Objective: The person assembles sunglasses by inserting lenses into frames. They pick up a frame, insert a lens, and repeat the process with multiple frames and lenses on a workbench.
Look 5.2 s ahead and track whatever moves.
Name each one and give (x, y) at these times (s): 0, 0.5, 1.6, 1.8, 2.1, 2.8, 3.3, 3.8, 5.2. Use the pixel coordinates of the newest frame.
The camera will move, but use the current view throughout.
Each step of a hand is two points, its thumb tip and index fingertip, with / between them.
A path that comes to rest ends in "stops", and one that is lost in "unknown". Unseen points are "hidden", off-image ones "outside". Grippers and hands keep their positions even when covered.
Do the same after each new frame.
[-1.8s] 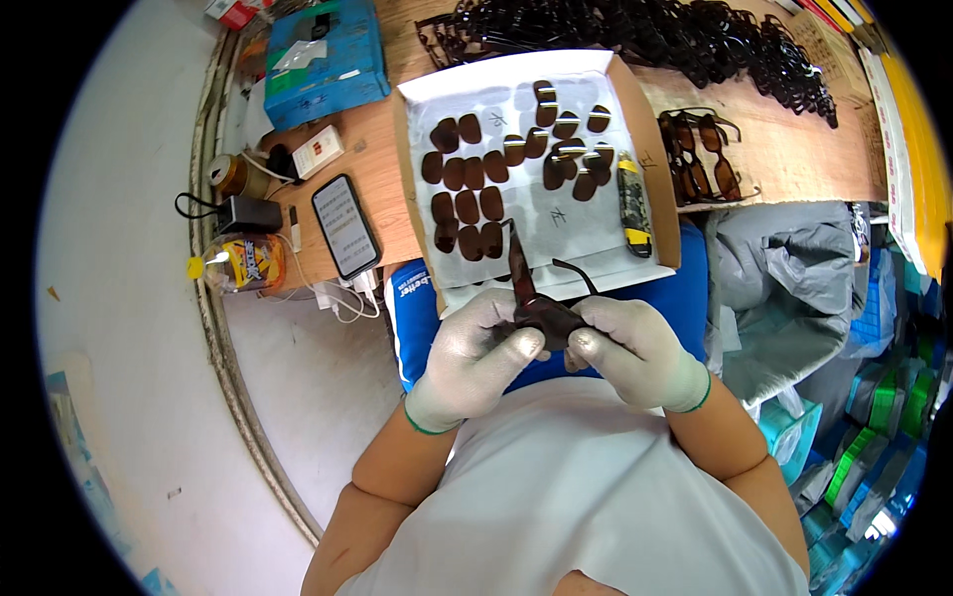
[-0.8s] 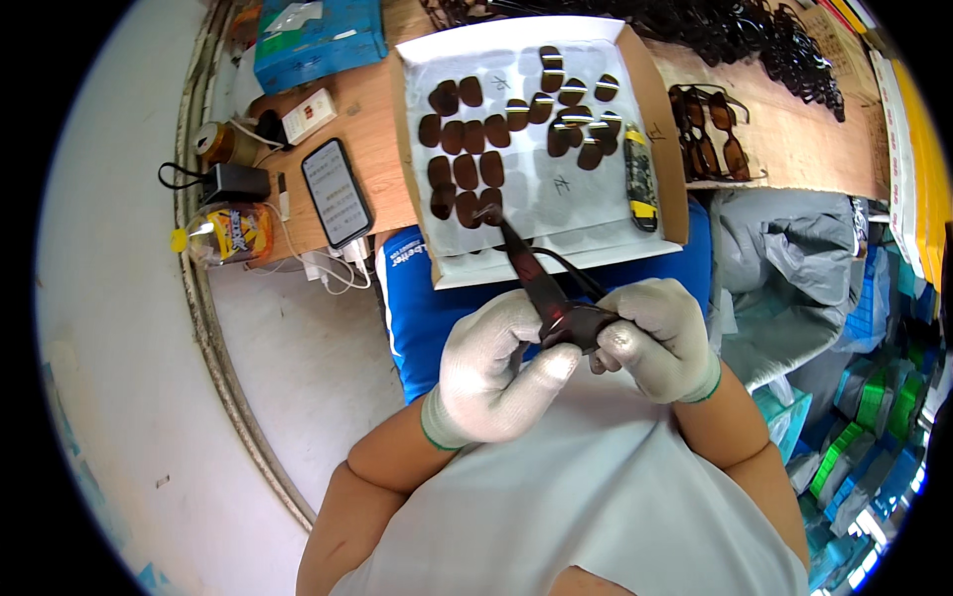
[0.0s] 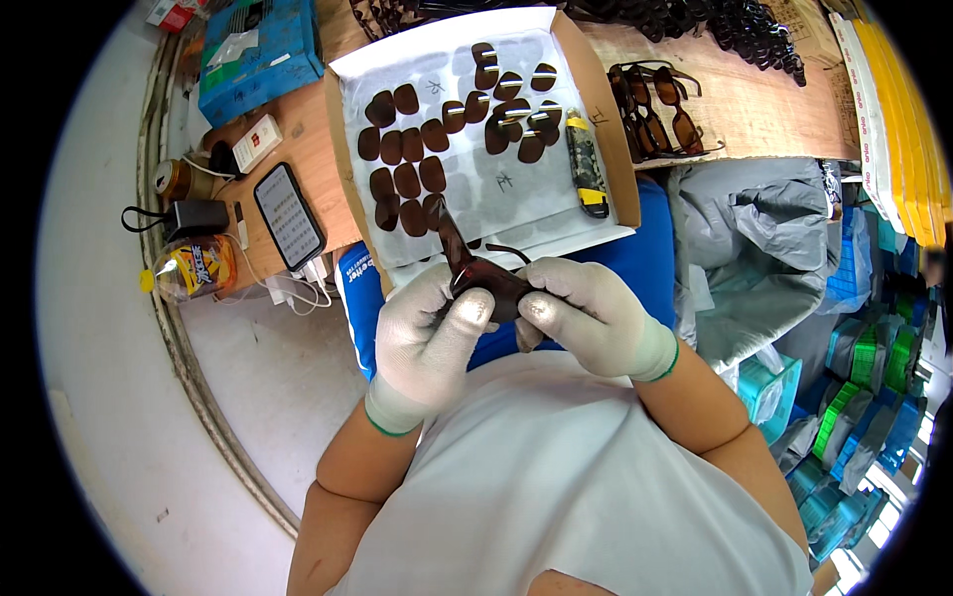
dark brown sunglasses: (491, 286) (491, 282) (493, 293) (495, 333) (489, 301) (494, 292) (494, 307) (495, 295) (502, 314)
left hand: (486, 297)/(499, 285) (474, 294)/(495, 285) (481, 310)/(489, 303) (481, 352)/(488, 327) (482, 330)/(490, 301) (480, 305)/(478, 298) (488, 327)/(485, 307) (477, 307)/(480, 299) (495, 338)/(512, 339)
right hand: (530, 308)/(516, 316) (527, 305)/(518, 320) (527, 316)/(528, 326) (532, 341)/(532, 347) (526, 322)/(519, 329) (528, 314)/(523, 331) (527, 326)/(523, 343) (525, 314)/(518, 329) (536, 351)/(524, 356)

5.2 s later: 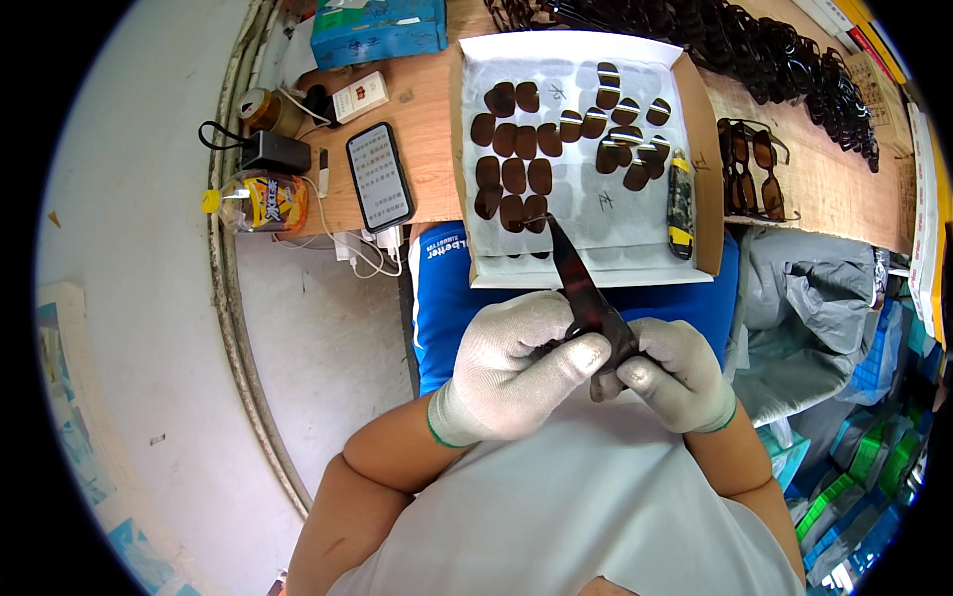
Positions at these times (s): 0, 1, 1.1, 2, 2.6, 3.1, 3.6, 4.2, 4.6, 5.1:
dark brown sunglasses: (605, 328) (590, 322) (592, 321) (615, 317) (587, 305) (642, 246) (753, 152) (741, 146) (743, 159) (743, 159)
dark brown sunglasses frame: hidden hidden hidden hidden hidden hidden (479, 6) outside (492, 16) (587, 216)
left hand: (604, 349)/(615, 352) (577, 317)/(584, 319) (582, 318)/(591, 323) (601, 344)/(596, 329) (566, 314)/(580, 299) (574, 282)/(592, 224) (473, 4)/(467, 11) outside (498, 53)/(493, 48) (580, 247)/(583, 231)
right hand: (622, 369)/(607, 371) (615, 363)/(595, 352) (610, 359)/(594, 352) (610, 353)/(617, 344) (605, 360)/(584, 322) (675, 292)/(667, 241) (758, 162)/(753, 159) (747, 160)/(753, 153) (642, 156)/(643, 138) (631, 145)/(633, 135)

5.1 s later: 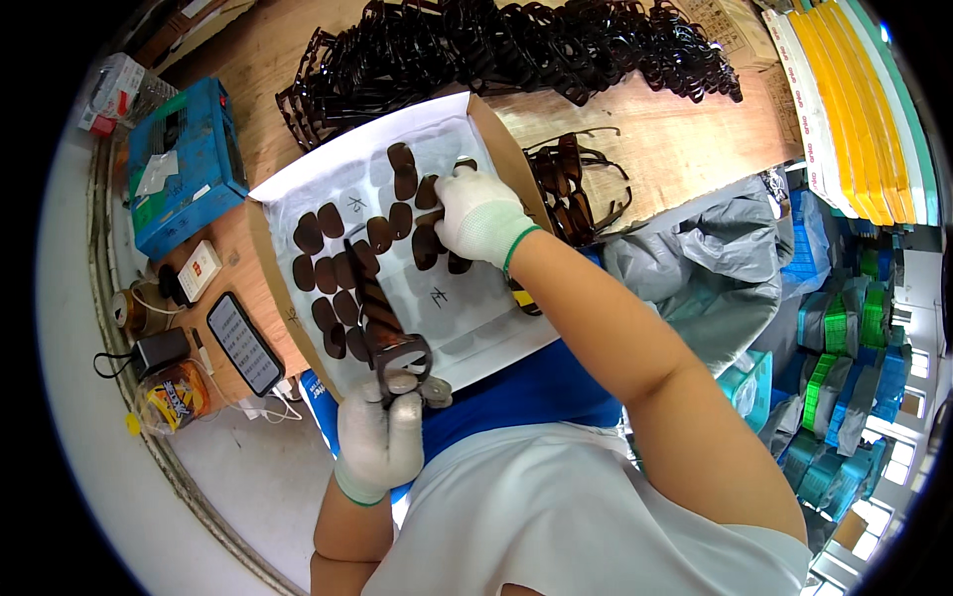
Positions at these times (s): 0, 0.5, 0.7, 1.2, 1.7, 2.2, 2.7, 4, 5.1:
dark brown sunglasses frame: (399, 365) (425, 396) (443, 402) (440, 434) (446, 431) (454, 448) (453, 442) (452, 472) (452, 438)
brown tinted lens: (433, 219) (448, 398) (454, 408) (444, 435) (451, 433) (457, 453) (456, 445) (448, 479) (455, 437)
left hand: (403, 398)/(402, 381) (425, 419)/(421, 391) (444, 430)/(443, 409) (440, 469)/(440, 444) (447, 460)/(438, 438) (452, 473)/(457, 453) (451, 480)/(453, 451) (434, 491)/(444, 482) (454, 467)/(431, 461)
right hand: (446, 223)/(446, 207) (458, 403)/(456, 379) (473, 408)/(473, 385) (469, 436)/(472, 441) (464, 431)/(485, 433) (473, 452)/(446, 448) (459, 438)/(461, 433) (478, 492)/(463, 478) (481, 447)/(497, 447)

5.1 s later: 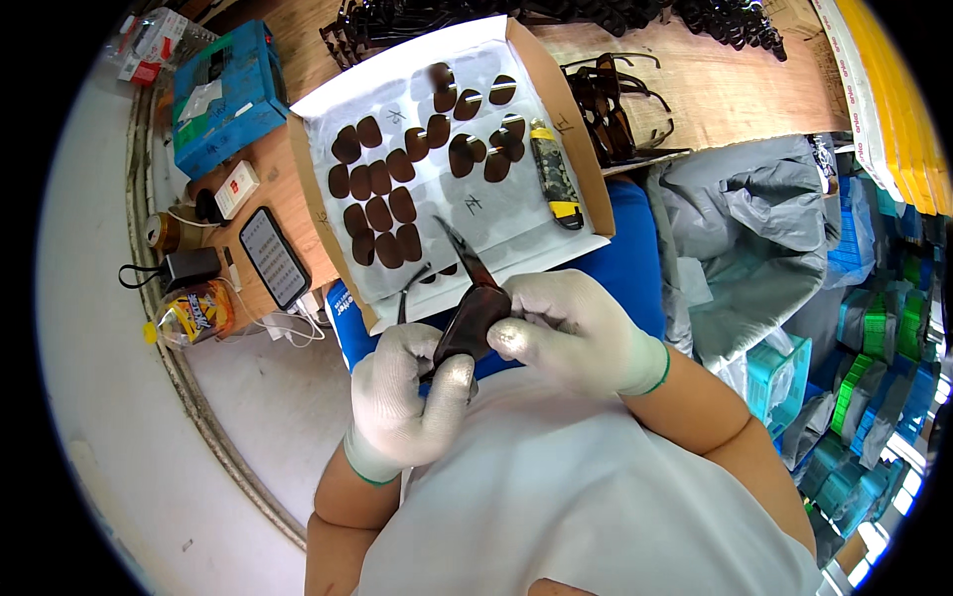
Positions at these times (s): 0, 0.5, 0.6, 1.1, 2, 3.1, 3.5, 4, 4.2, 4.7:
dark brown sunglasses frame: (468, 328) (442, 325) (436, 309) (499, 317) (528, 251) (479, 311) (471, 309) (467, 316) (471, 311) (468, 321)
brown tinted lens: (471, 323) (443, 323) (438, 306) (506, 316) (548, 292) hidden hidden hidden hidden hidden
brown tinted lens: (399, 165) (399, 165) (399, 165) (399, 165) (421, 285) (484, 315) (472, 313) (465, 319) (468, 311) (466, 322)
left hand: (466, 363)/(442, 354) (431, 349)/(422, 329) (431, 342)/(418, 304) (468, 308)/(468, 278) (421, 286)/(404, 270) (458, 330)/(464, 324) (448, 339)/(467, 312) (446, 335)/(452, 314) (452, 329)/(454, 313) (450, 340)/(444, 335)
right hand: (498, 337)/(517, 345) (469, 340)/(478, 334) (462, 327)/(473, 324) (515, 323)/(510, 282) (549, 304)/(507, 204) (513, 335)/(502, 346) (502, 328)/(501, 340) (503, 337)/(490, 351) (504, 333)/(495, 346) (499, 343)/(501, 354)

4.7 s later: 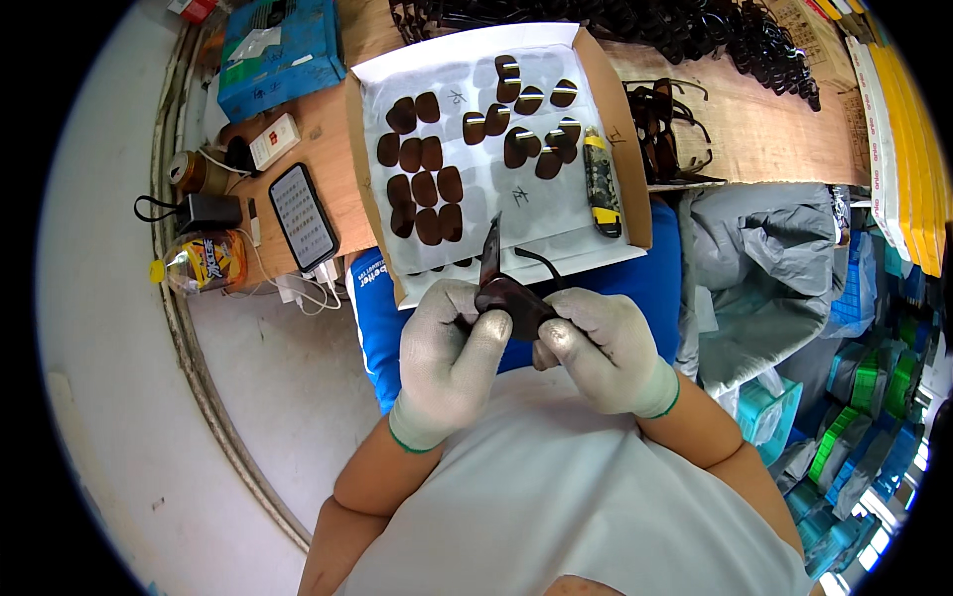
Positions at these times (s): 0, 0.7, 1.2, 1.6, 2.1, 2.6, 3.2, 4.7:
dark brown sunglasses frame: (517, 305) (513, 306) (510, 310) (515, 306) (513, 309) (507, 302) (497, 313) (489, 334)
brown tinted lens: (515, 305) (514, 308) (515, 310) (523, 305) (530, 304) (516, 296) (504, 311) (498, 333)
left hand: (495, 321)/(490, 316) (491, 311)/(525, 316) (496, 310)/(509, 310) (495, 310)/(512, 314) (492, 300)/(511, 320) (470, 287)/(494, 299) (466, 303)/(491, 315) (470, 334)/(484, 347)
right hand: (547, 330)/(544, 343) (535, 318)/(536, 326) (543, 330)/(533, 346) (542, 329)/(539, 351) (532, 339)/(534, 356) (534, 329)/(521, 333) (530, 348)/(516, 350) (516, 364)/(518, 369)

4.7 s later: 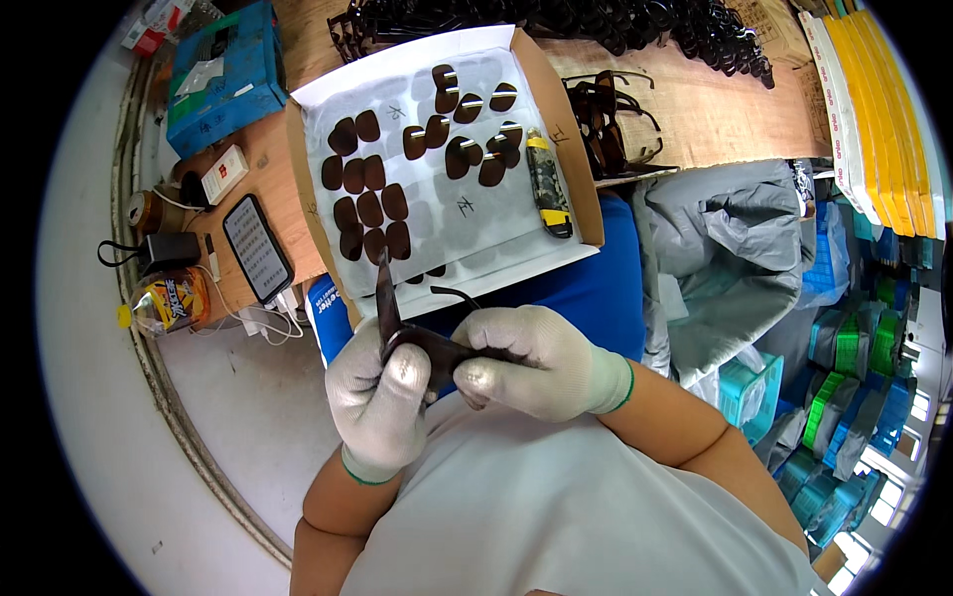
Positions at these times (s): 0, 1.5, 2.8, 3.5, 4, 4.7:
dark brown sunglasses frame: (435, 353) (472, 298) (476, 310) (455, 304) (452, 348) (441, 333)
brown tinted lens: (430, 356) (461, 240) (480, 298) (450, 302) (447, 350) (433, 332)
left hand: (409, 357)/(432, 366) (463, 344)/(459, 314) (422, 327)/(416, 303) (443, 334)/(451, 331) (457, 373)/(458, 365) (432, 355)/(444, 350)
right hand: (467, 381)/(472, 384) (486, 312)/(473, 308) (483, 317)/(470, 288) (479, 339)/(472, 335) (474, 387)/(503, 375) (461, 366)/(477, 351)

